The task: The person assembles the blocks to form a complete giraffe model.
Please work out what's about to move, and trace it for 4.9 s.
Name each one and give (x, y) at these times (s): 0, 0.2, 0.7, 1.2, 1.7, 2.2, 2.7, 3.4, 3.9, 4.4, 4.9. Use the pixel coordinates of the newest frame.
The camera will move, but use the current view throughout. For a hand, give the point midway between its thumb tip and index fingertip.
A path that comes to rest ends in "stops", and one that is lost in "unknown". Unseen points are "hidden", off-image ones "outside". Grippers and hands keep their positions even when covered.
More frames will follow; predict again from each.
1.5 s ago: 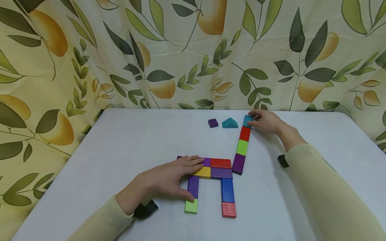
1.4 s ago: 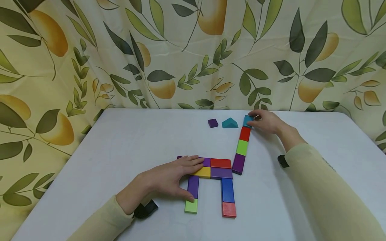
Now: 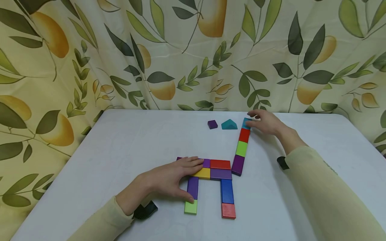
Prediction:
small purple square block: (212, 125) (212, 125) (212, 125) (212, 125) (212, 124) (211, 125) (219, 114) (246, 110) (250, 114) stops
right hand: (253, 119) (250, 115) (231, 114) (219, 119) (218, 124) (218, 124) (225, 115) (253, 110) (258, 114) stops

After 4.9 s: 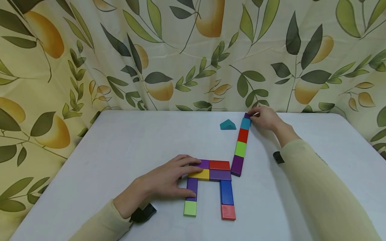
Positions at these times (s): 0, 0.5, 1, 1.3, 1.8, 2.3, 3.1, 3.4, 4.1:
teal triangular block: (228, 125) (228, 125) (228, 125) (228, 125) (227, 126) (248, 115) (262, 125) (261, 122) (258, 119)
right hand: (256, 116) (257, 116) (253, 115) (243, 118) (235, 123) (256, 113) (268, 123) (267, 120) (266, 117)

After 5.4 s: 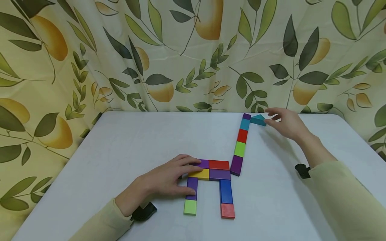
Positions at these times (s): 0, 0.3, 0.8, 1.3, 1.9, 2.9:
left hand: (207, 181) (207, 179) (196, 167) (190, 165) (189, 167) (188, 171)
right hand: (271, 116) (267, 120) (241, 149) (225, 174) (226, 181) (227, 181)

